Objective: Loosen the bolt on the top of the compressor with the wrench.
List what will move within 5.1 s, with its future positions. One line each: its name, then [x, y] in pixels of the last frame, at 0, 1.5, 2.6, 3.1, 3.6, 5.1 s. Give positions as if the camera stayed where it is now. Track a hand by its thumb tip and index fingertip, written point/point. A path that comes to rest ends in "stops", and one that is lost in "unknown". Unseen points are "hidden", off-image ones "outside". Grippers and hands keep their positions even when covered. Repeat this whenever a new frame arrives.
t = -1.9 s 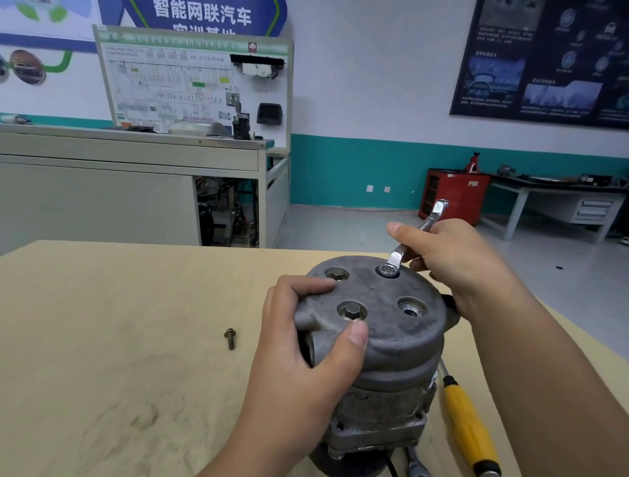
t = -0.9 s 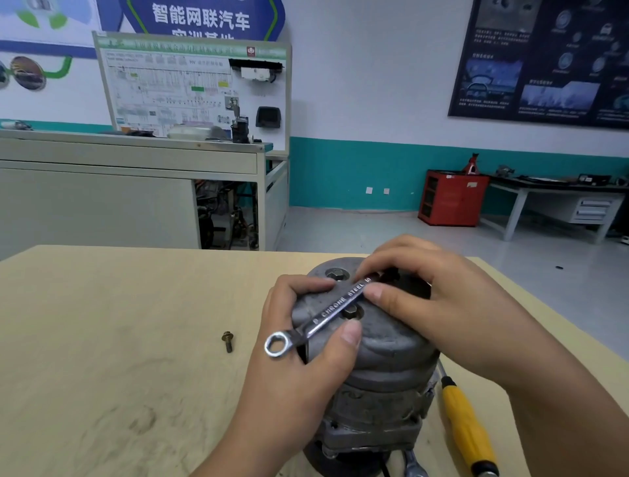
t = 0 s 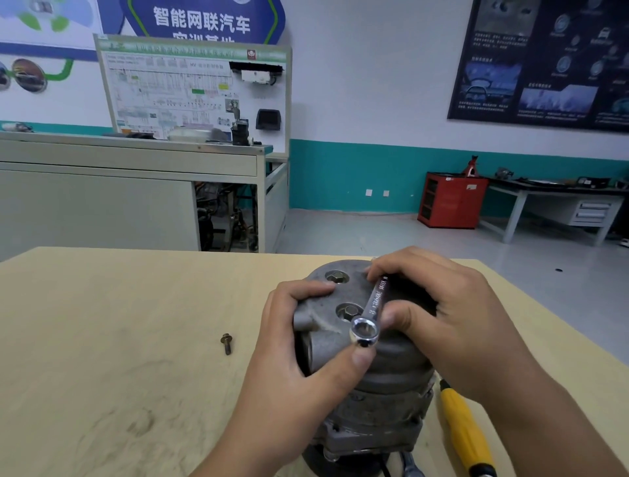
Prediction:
silver ring wrench: [374, 302] [417, 246] [307, 251] [378, 306] [466, 265] [378, 301]
left hand: [377, 363]/[348, 290] [361, 362]/[334, 292] [370, 359]/[342, 291] [360, 357]/[337, 290] [357, 359]/[335, 292] [374, 366]/[346, 293]
right hand: [363, 311]/[362, 284] [396, 235]/[407, 242] [321, 249]/[325, 254] [376, 291]/[361, 288] [450, 261]/[430, 253] [383, 284]/[362, 280]

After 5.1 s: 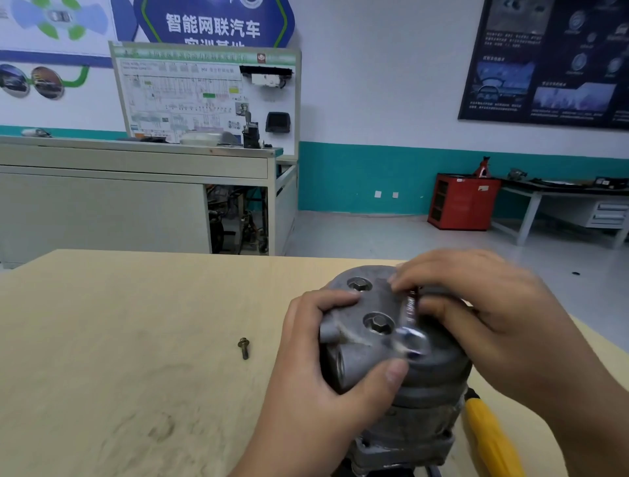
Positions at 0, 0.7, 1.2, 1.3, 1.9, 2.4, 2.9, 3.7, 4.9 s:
silver ring wrench: [409, 310] [423, 241] [351, 285] [405, 305] [430, 246] [346, 274] [506, 274] [337, 266] [334, 254]
left hand: [410, 379]/[376, 301] [405, 377]/[372, 302] [405, 373]/[350, 271] [407, 378]/[349, 269] [403, 385]/[347, 279] [408, 373]/[358, 277] [405, 380]/[352, 277] stops
right hand: [415, 292]/[391, 287] [405, 229]/[402, 237] [356, 292]/[366, 281] [397, 294]/[394, 296] [419, 242]/[409, 264] [344, 283]/[358, 282] [506, 255]/[476, 255] [342, 282]/[349, 277] [333, 266]/[347, 268]

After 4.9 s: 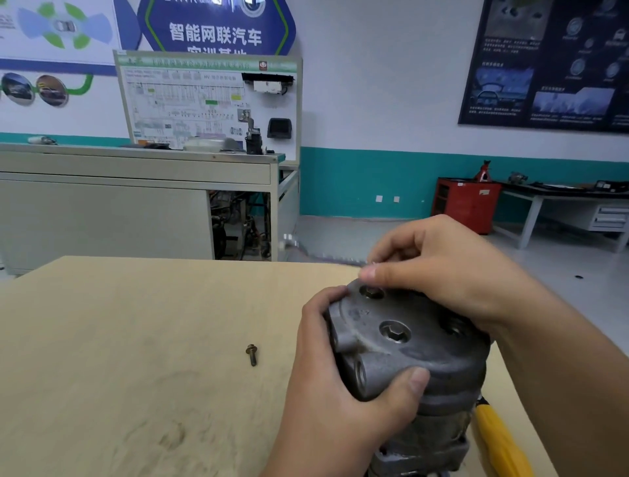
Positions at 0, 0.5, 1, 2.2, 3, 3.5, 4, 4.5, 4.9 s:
silver ring wrench: [346, 262] [526, 310] [441, 249] [448, 245] [405, 204] [483, 207] [460, 245] [444, 249] [433, 242]
left hand: [429, 385]/[365, 284] [425, 393]/[366, 288] [422, 395]/[363, 292] [426, 393]/[366, 289] [423, 390]/[366, 289] [413, 398]/[359, 289] [410, 381]/[356, 286] [408, 380]/[355, 284] [421, 386]/[370, 291]
right hand: [346, 274]/[359, 276] [481, 286]/[466, 285] [418, 234]/[421, 243] [430, 236]/[424, 245] [452, 225]/[437, 232] [463, 212]/[454, 213] [442, 230]/[446, 224] [427, 234]/[428, 239] [414, 244]/[411, 239]

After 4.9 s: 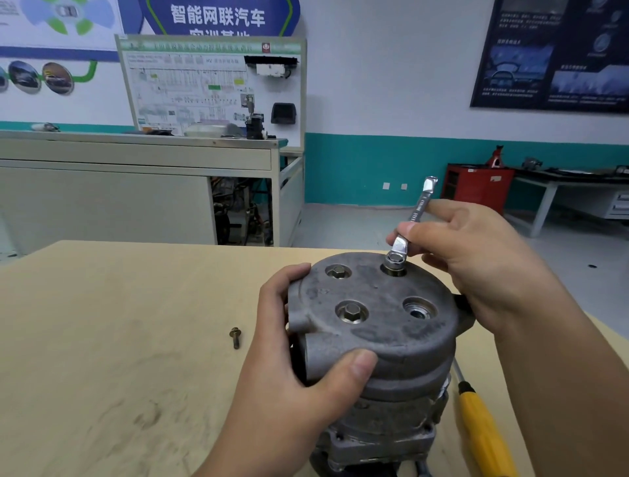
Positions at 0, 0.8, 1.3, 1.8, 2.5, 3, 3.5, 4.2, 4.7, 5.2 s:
silver ring wrench: [414, 220] [365, 299] [516, 169] [517, 224] [501, 227] [475, 225] [491, 226] [446, 259] [441, 260] [429, 250]
hex flange bolt: [394, 265] [395, 263] [397, 263] [397, 263] [340, 223] [211, 353] [214, 346] stops
left hand: [374, 370]/[330, 267] [378, 374]/[332, 263] [375, 378]/[335, 269] [361, 282]/[353, 234] [340, 205]/[341, 215] [219, 329]/[211, 345] [227, 306]/[215, 303] [381, 369]/[340, 258] [364, 351]/[339, 263] [361, 341]/[341, 258]
right hand: [392, 222]/[392, 217] [376, 272]/[378, 271] [430, 186]/[399, 215] [420, 199]/[391, 208] [421, 198]/[394, 204] [439, 185]/[392, 212] [401, 217]/[412, 219] [376, 259]/[378, 266] [383, 255]/[390, 267] [398, 253]/[392, 255]

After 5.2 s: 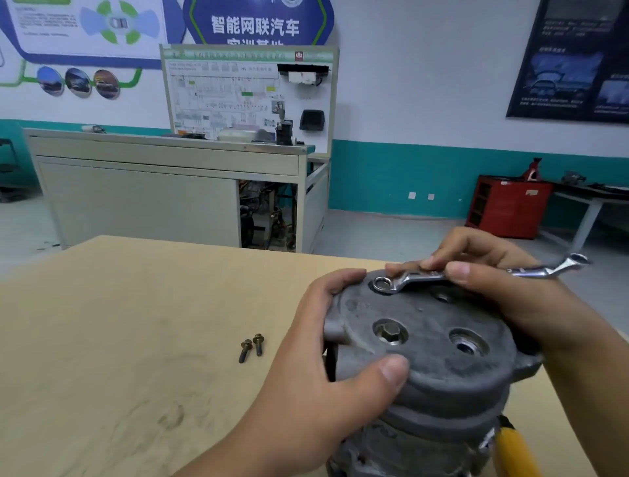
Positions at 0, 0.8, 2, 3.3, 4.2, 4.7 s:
silver ring wrench: [479, 274] [425, 250] [329, 327] [495, 291] [379, 239] [333, 236]
gray metal compressor: [423, 379] [419, 390] [417, 398] [421, 388] [416, 392] [414, 391]
left hand: [403, 370]/[380, 276] [416, 375]/[400, 286] [427, 386]/[340, 249] [421, 388]/[407, 286] [417, 400]/[414, 293] [417, 413]/[363, 284]
right hand: [442, 275]/[436, 277] [402, 246]/[405, 256] [361, 288]/[334, 283] [515, 282]/[485, 280] [371, 243]/[346, 247] [344, 252]/[332, 218]

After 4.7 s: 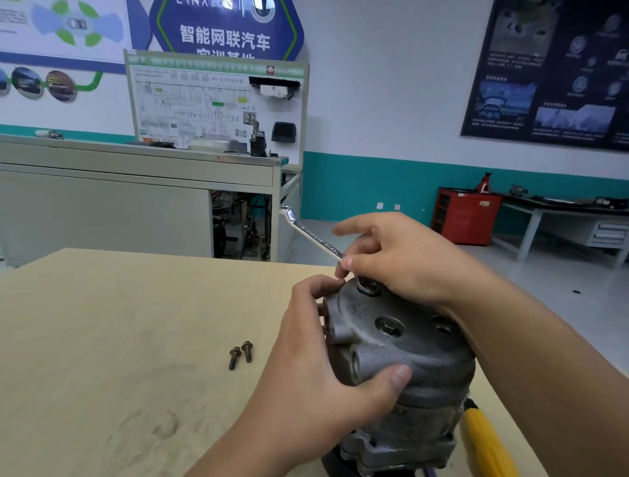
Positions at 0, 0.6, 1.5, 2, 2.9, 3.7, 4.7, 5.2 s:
silver ring wrench: [324, 246] [301, 267] [460, 292] [403, 254] [330, 289] [466, 283] [450, 318] [457, 284]
left hand: [408, 385]/[359, 285] [401, 371]/[355, 277] [387, 376]/[346, 284] [392, 378]/[353, 285] [396, 378]/[349, 287] [397, 385]/[350, 290] [393, 383]/[349, 292] [394, 381]/[351, 290]
right hand: [336, 260]/[323, 230] [306, 279]/[324, 279] [456, 287]/[440, 284] [408, 227]/[401, 231] [319, 295]/[333, 292] [406, 288]/[393, 274] [393, 329]/[372, 292] [443, 290]/[435, 255]

